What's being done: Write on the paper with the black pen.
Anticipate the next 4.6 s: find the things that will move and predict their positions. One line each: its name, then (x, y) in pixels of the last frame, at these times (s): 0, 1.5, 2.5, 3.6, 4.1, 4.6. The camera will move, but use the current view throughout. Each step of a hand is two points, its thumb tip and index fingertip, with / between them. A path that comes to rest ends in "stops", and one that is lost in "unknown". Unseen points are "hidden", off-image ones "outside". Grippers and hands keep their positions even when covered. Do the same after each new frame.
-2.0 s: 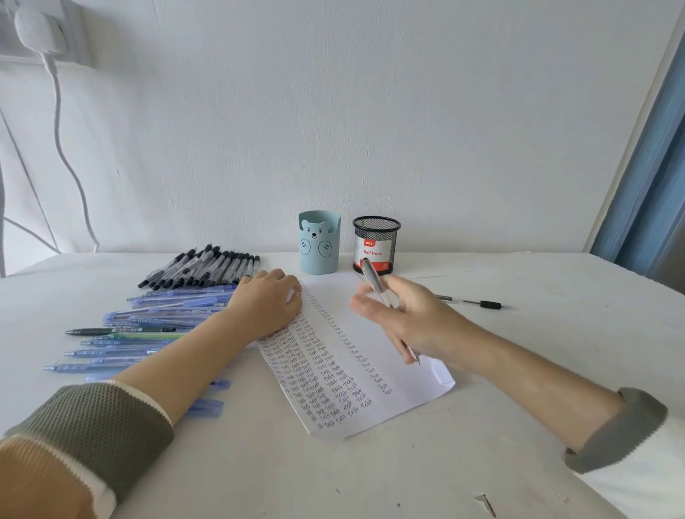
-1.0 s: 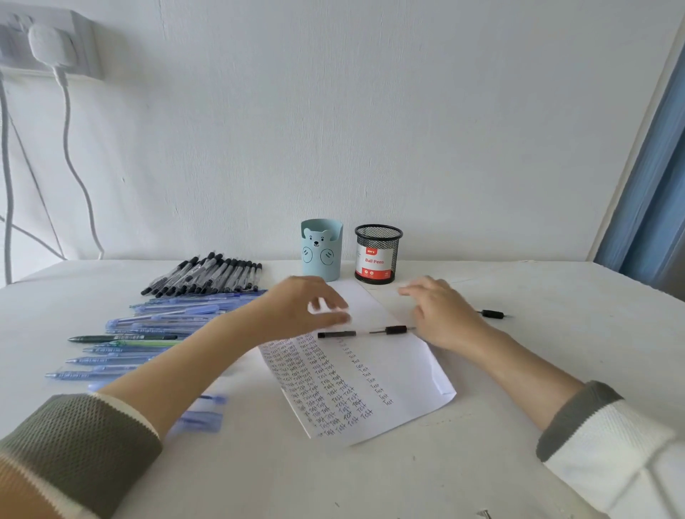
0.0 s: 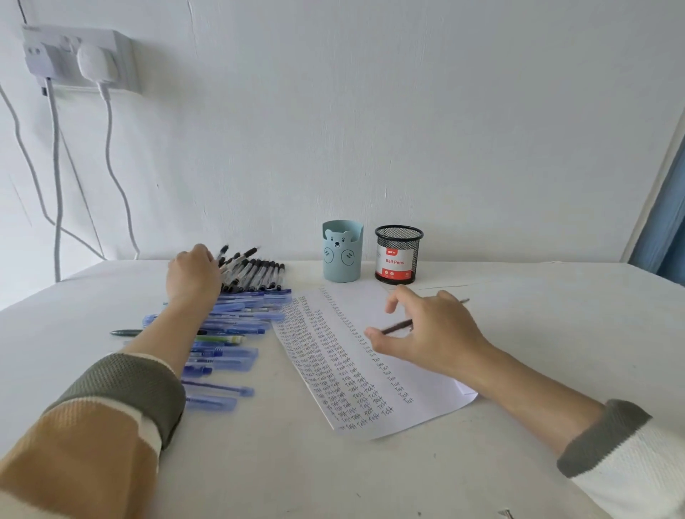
black pen: (420, 319) (444, 331) (442, 331) (376, 316) (371, 335) (331, 284)
left hand: (204, 261)/(204, 264) (336, 299)/(334, 296) (336, 301)/(334, 297) (313, 294)/(310, 296) (343, 300)/(332, 307) (319, 294)/(322, 288)
right hand: (364, 326)/(392, 303) (394, 375)/(429, 380) (400, 373)/(435, 375) (371, 314)/(356, 302) (381, 332)/(360, 321) (426, 308)/(403, 298)

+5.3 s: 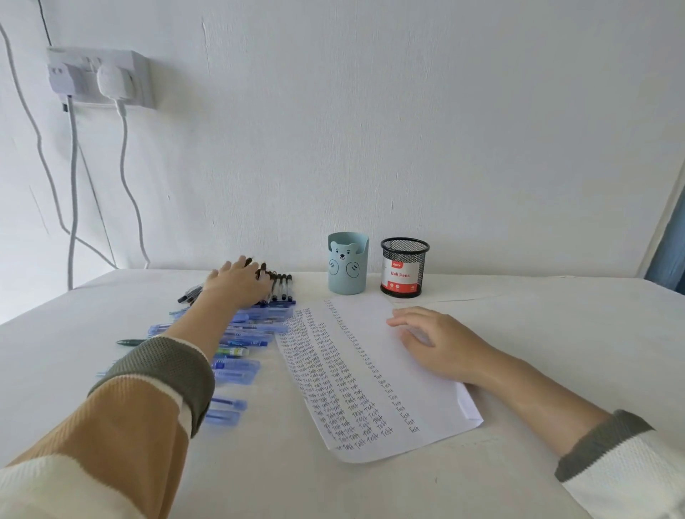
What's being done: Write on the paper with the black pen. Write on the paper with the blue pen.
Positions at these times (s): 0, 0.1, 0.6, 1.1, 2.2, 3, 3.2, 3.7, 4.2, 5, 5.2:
sheet of paper with writing: (371, 379) (371, 378) (381, 385) (398, 391) (397, 389) (401, 398) (399, 395) stops
blue pen: hidden hidden hidden hidden (378, 239) (407, 318) (410, 350) (427, 292) (510, 402) (497, 388) (494, 386)
blue pen cap: hidden hidden hidden hidden hidden (383, 313) (375, 345) (334, 369) stops
left hand: (267, 276)/(255, 264) (269, 281)/(252, 268) (273, 279)/(258, 264) (310, 288)/(300, 298) (356, 228)/(350, 225) (374, 361)/(357, 318) (348, 338)/(357, 317) stops
right hand: (399, 331)/(385, 320) (389, 341)/(378, 319) (394, 363)/(393, 331) (393, 351)/(402, 331) (400, 311)/(393, 280) (396, 321)/(391, 319) (382, 344)/(367, 338) (429, 300)/(404, 290) (430, 401)/(426, 405) (434, 422)/(480, 440) (439, 425)/(480, 444)

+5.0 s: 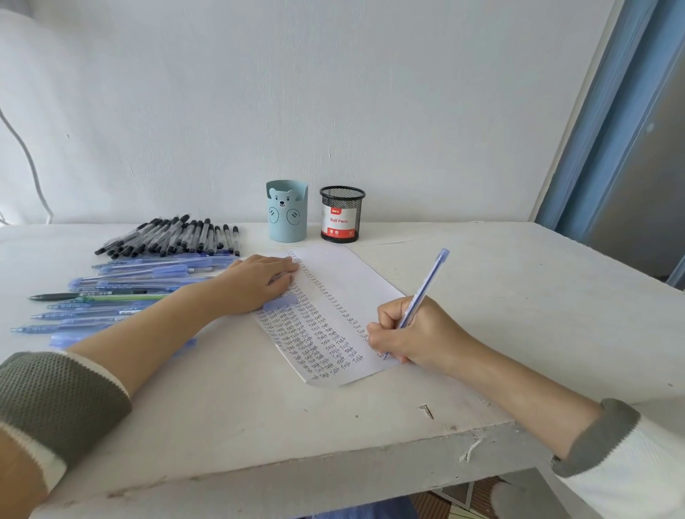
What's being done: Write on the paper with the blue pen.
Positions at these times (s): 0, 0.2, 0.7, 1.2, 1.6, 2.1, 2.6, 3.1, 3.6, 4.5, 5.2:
blue pen: (417, 301) (415, 300) (417, 298) (416, 296) (411, 285) (335, 264) (324, 293) (325, 286) (335, 234) (383, 241) (374, 236)
blue pen cap: (279, 303) (279, 303) (279, 303) (279, 303) (279, 303) (279, 303) (279, 303) (301, 291) (329, 229) (378, 235) (366, 227)
left hand: (290, 275)/(299, 263) (290, 275)/(299, 263) (290, 275)/(299, 262) (290, 274)/(299, 262) (287, 275)/(297, 265) (273, 269)/(286, 262) (273, 269)/(285, 263) (272, 269)/(286, 262) (274, 269)/(286, 264) (298, 293)/(293, 263) (299, 293)/(294, 263)
right hand: (368, 335)/(404, 340) (373, 337)/(404, 343) (373, 336)/(405, 340) (374, 335)/(409, 339) (358, 295)/(360, 285) (319, 274)/(308, 260) (314, 293)/(299, 293) (316, 283)/(304, 284) (336, 231)/(330, 245) (383, 240)/(387, 250) (391, 248)/(391, 249)

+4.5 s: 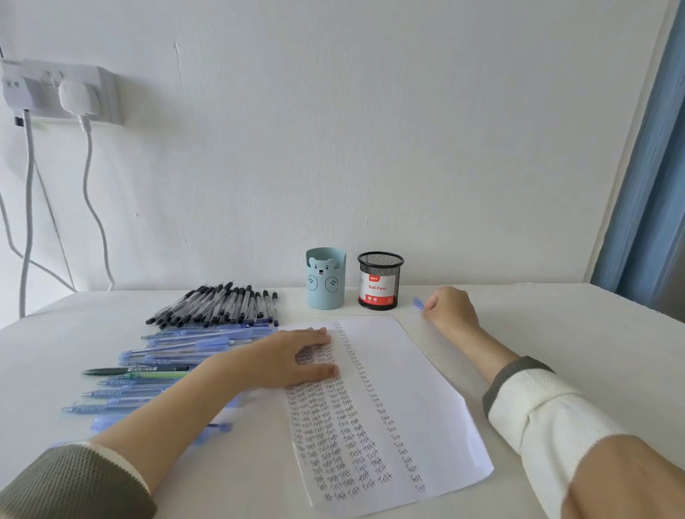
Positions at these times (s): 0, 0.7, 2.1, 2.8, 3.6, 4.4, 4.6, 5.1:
sheet of paper with writing: (380, 407) (379, 409) (379, 409) (397, 423) (416, 427) (399, 415) (402, 418) (389, 415)
blue pen: (425, 310) (416, 306) stops
blue pen cap: (418, 303) (407, 295) stops
blue pen: hidden hidden (356, 368) (368, 311) (372, 325) (426, 336) (426, 338) (362, 329)
blue pen cap: hidden hidden (369, 388) (342, 307) (342, 313) (406, 316) (403, 316) (333, 314)
left hand: (338, 373)/(332, 334) (339, 371)/(333, 334) (322, 345)/(322, 336) (334, 353)/(320, 346) (342, 372)/(347, 354) (480, 415)/(497, 396) (500, 428)/(529, 417) (499, 461)/(513, 445)
right hand: (425, 308)/(429, 318) (433, 317)/(435, 319) (381, 358)/(335, 365) (347, 311)/(336, 304) (355, 321)/(356, 330) (413, 327)/(409, 344) (412, 326)/(409, 344) (340, 324)/(341, 330)

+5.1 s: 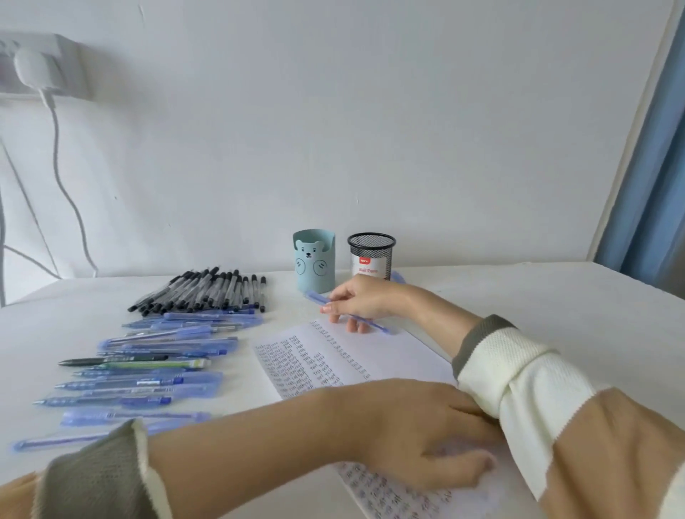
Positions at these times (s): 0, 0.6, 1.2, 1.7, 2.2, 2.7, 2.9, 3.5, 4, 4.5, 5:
sheet of paper with writing: (375, 401) (362, 381) stops
blue pen: (349, 314) (344, 292) (360, 287) (356, 284) (341, 281) (339, 284) (339, 283) (341, 283) (343, 281) (353, 283) (345, 299)
blue pen cap: (319, 299) (315, 281) (299, 294) stops
left hand: (482, 452)/(498, 435) (315, 342)/(314, 312) (303, 336)/(288, 306) stops
right hand: (325, 309)/(328, 315) (336, 296)/(331, 286) (358, 286)/(362, 284) (333, 279)/(329, 284) (320, 298)/(332, 303) (318, 298)/(330, 304) (319, 299)/(330, 305) (321, 297)/(331, 305) (323, 296)/(336, 304) (325, 268)/(331, 288) (332, 302)/(335, 291)

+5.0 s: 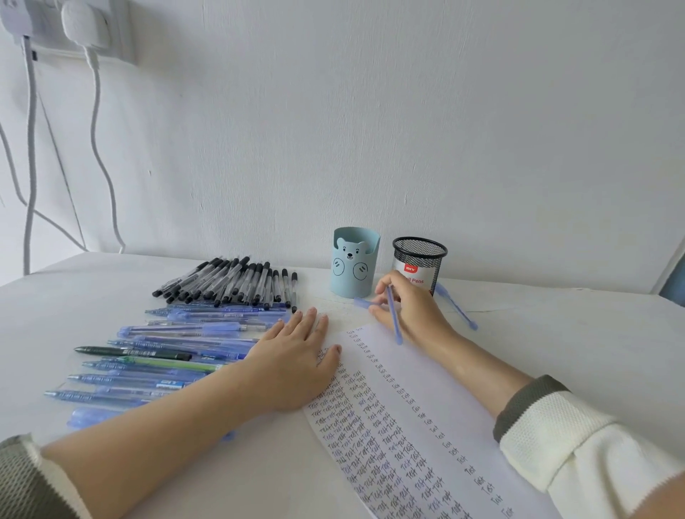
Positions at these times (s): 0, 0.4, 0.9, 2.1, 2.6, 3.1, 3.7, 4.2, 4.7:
blue pen: (394, 312) (392, 301) (407, 323) (434, 289) (488, 283) (471, 306) stops
blue pen cap: (364, 304) (364, 304) (364, 304) (416, 248) (469, 270) (448, 289) hidden hidden hidden
blue pen: hidden hidden hidden hidden hidden (254, 320) (250, 318) (259, 263) (397, 290)
blue pen cap: hidden hidden hidden hidden hidden hidden (277, 319) (281, 240) (385, 286)
left hand: (340, 346)/(328, 309) (340, 346)/(327, 310) (340, 346)/(327, 310) (339, 347)/(327, 309) (339, 347)/(328, 309) (342, 347)/(329, 310) (344, 348)/(341, 316) (345, 352)/(343, 317) (353, 355)/(343, 318)
right hand: (373, 311)/(378, 299) (413, 270)/(396, 272) (409, 318)/(396, 318) (408, 223)/(397, 267) (481, 283)/(471, 286) (464, 277)/(473, 294) (276, 308)/(278, 306) (288, 232)/(290, 230) (387, 289)/(394, 310)

